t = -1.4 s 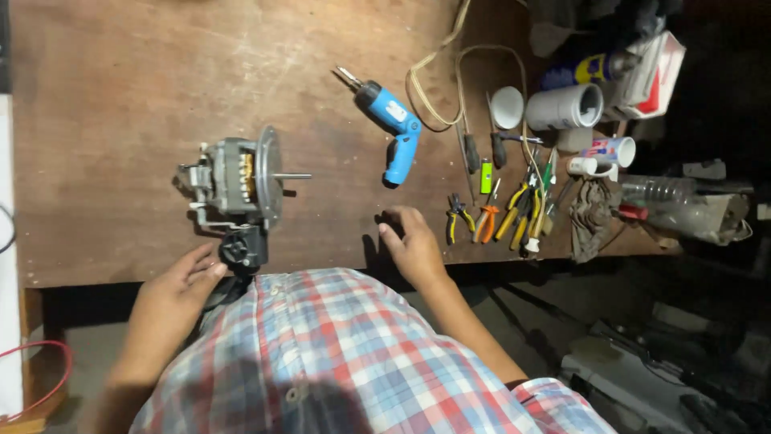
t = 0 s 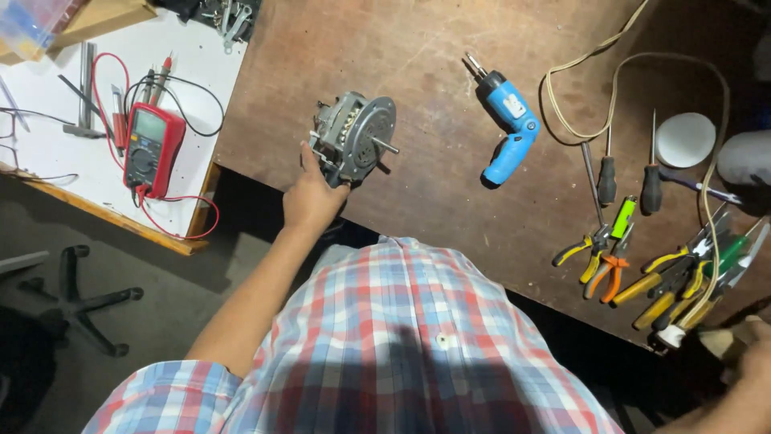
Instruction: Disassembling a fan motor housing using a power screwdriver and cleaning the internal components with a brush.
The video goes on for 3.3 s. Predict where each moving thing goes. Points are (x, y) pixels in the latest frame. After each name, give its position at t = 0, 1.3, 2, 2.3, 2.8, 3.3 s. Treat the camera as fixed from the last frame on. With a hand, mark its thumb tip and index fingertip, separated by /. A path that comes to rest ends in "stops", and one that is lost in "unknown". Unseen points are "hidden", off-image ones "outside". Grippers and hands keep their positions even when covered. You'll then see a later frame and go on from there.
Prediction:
gray metal fan motor: (353, 137) (340, 130) (337, 129) (346, 137) (347, 146) (354, 157)
paintbrush with black handle: hidden (375, 83) (356, 129) (384, 118) (448, 135) (452, 158)
left hand: (346, 186)/(300, 143) (307, 183)/(319, 143) (310, 182)/(315, 137) (318, 189)/(309, 137) (332, 196)/(317, 139) (341, 206)/(320, 147)

